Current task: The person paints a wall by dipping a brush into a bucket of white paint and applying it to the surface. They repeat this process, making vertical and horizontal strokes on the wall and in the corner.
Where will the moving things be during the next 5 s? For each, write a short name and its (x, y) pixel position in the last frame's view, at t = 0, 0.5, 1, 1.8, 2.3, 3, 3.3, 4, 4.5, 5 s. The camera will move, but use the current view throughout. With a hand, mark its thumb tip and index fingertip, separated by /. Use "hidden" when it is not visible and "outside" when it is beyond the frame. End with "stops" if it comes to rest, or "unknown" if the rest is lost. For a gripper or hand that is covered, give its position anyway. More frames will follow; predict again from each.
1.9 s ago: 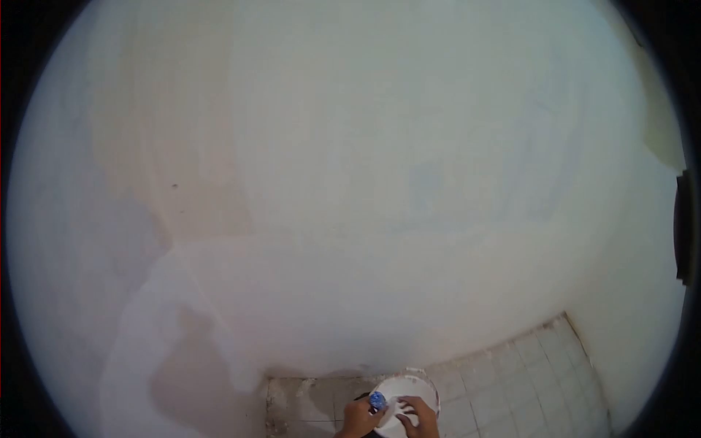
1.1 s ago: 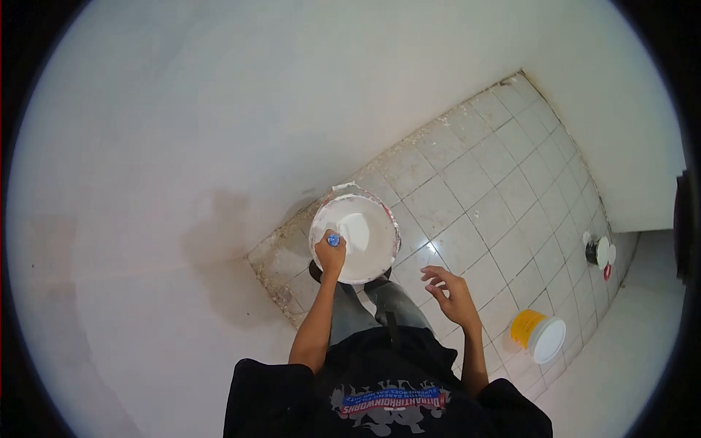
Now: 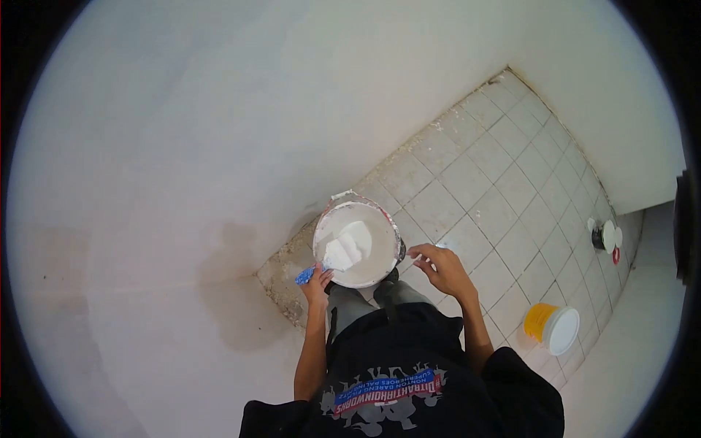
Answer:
wide paintbrush with blue handle: (326, 263) (325, 277) (325, 279) (324, 282) (327, 282) (329, 283) (332, 283) (309, 263) (291, 262) (175, 312)
left hand: (319, 264)/(318, 263) (310, 288)/(315, 285) (306, 290)/(314, 286) (308, 296)/(315, 290) (309, 297)/(319, 291) (311, 297)/(322, 294) (310, 297)/(322, 293) (290, 283)/(302, 275) (281, 284)/(281, 279) (181, 332)/(178, 323)
right hand: (417, 263)/(413, 253) (420, 270)/(415, 262) (431, 273)/(427, 264) (417, 271)/(413, 265) (420, 275)/(416, 269) (417, 273)/(414, 268) (417, 276)/(413, 270) (414, 273)/(408, 266) (414, 285)/(411, 277) (345, 340)/(343, 332)

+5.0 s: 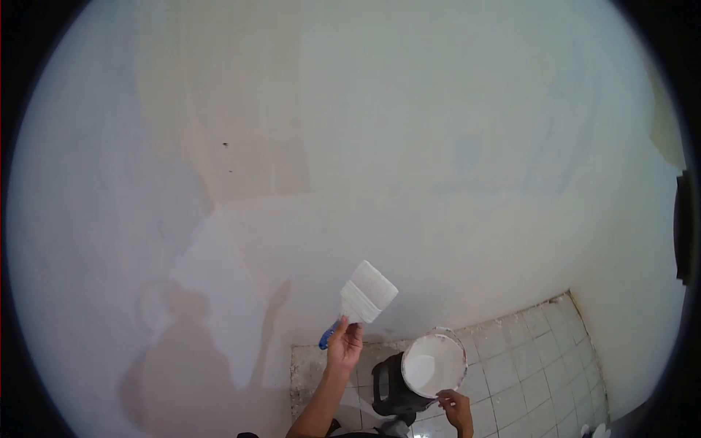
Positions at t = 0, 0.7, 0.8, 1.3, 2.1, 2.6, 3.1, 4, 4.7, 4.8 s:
wide paintbrush with blue handle: (356, 304) (257, 207) (266, 203) (280, 194) outside (270, 128) (265, 94) (256, 24) (367, 166) (368, 175)
left hand: (342, 320)/(343, 313) (256, 213)/(255, 202) (265, 210)/(267, 199) (283, 197)/(284, 191) (256, 3)/outside (267, 128)/(272, 121) outside (262, 22)/(247, 21) (372, 181)/(374, 177) (373, 188)/(376, 184)
right hand: (440, 398)/(439, 394) (386, 286)/(379, 282) (378, 257)/(371, 253) (369, 174)/(362, 168) (353, 153)/(346, 148) (348, 134)/(340, 127) (360, 145)/(351, 138) (444, 160)/(445, 163) (473, 194)/(471, 196) (478, 198)/(475, 199)

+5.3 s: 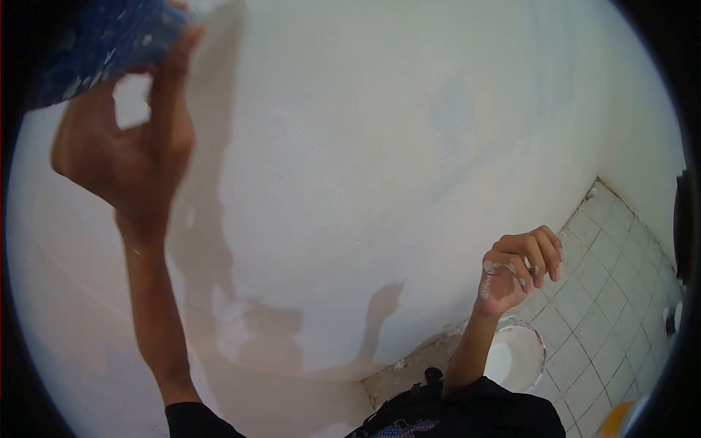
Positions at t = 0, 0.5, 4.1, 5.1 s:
wide paintbrush with blue handle: (170, 22) (257, 222) (407, 9) (384, 0)
left hand: (189, 60)/(185, 37) (260, 241)/(266, 235) (408, 10)/(408, 9) outside
right hand: (562, 253)/(562, 260) (486, 109)/(499, 118) (415, 13)/(415, 12) (394, 4)/(393, 4)

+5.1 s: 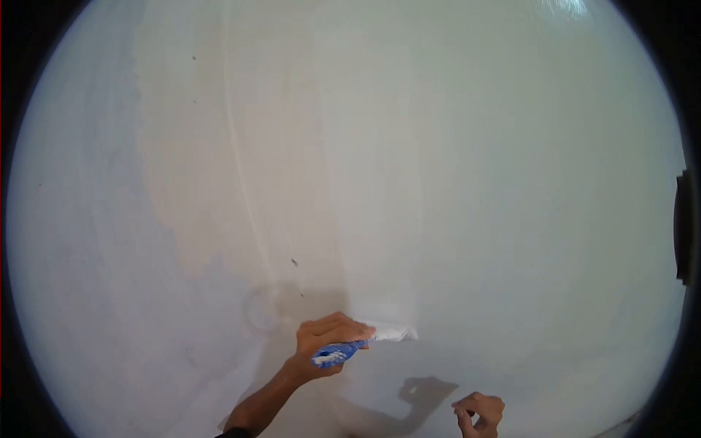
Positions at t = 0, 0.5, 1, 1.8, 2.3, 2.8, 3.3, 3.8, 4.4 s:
wide paintbrush with blue handle: (366, 338) hidden (44, 107) (44, 159) hidden (55, 253) (49, 262) (80, 298) hidden
right hand: (369, 436)/(363, 433) (100, 369)/(101, 370) unknown

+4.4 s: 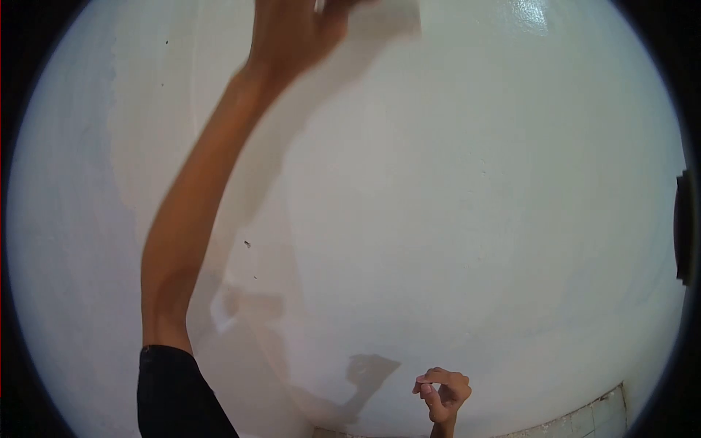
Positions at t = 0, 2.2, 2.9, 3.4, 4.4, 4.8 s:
wide paintbrush with blue handle: (372, 9) outside outside outside outside outside
left hand: (363, 1)/outside outside outside outside outside outside
right hand: (422, 383)/(419, 379) outside outside outside outside outside

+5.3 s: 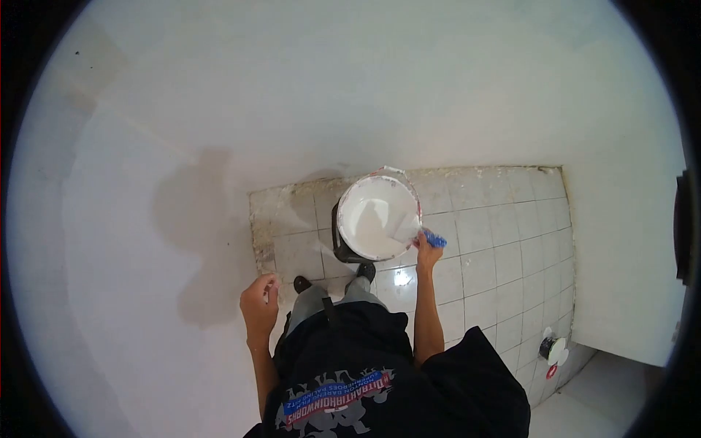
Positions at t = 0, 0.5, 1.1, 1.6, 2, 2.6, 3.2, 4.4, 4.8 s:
wide paintbrush with blue handle: (414, 231) (415, 246) (409, 247) (407, 253) (401, 258) (400, 249) (397, 144) hidden hidden
left hand: (276, 283)/(274, 279) (254, 290)/(253, 284) (251, 309)/(250, 303) (225, 318)/(223, 312) (211, 327)/(210, 322) (158, 367)/(151, 349) (167, 361)/(160, 343) (36, 189)/(32, 173) unknown
right hand: (420, 232)/(422, 230) (421, 246)/(422, 245) (418, 250)/(419, 249) (412, 254)/(414, 254) (407, 259)/(408, 260) (411, 250)/(408, 252) (418, 163)/(416, 158) unknown

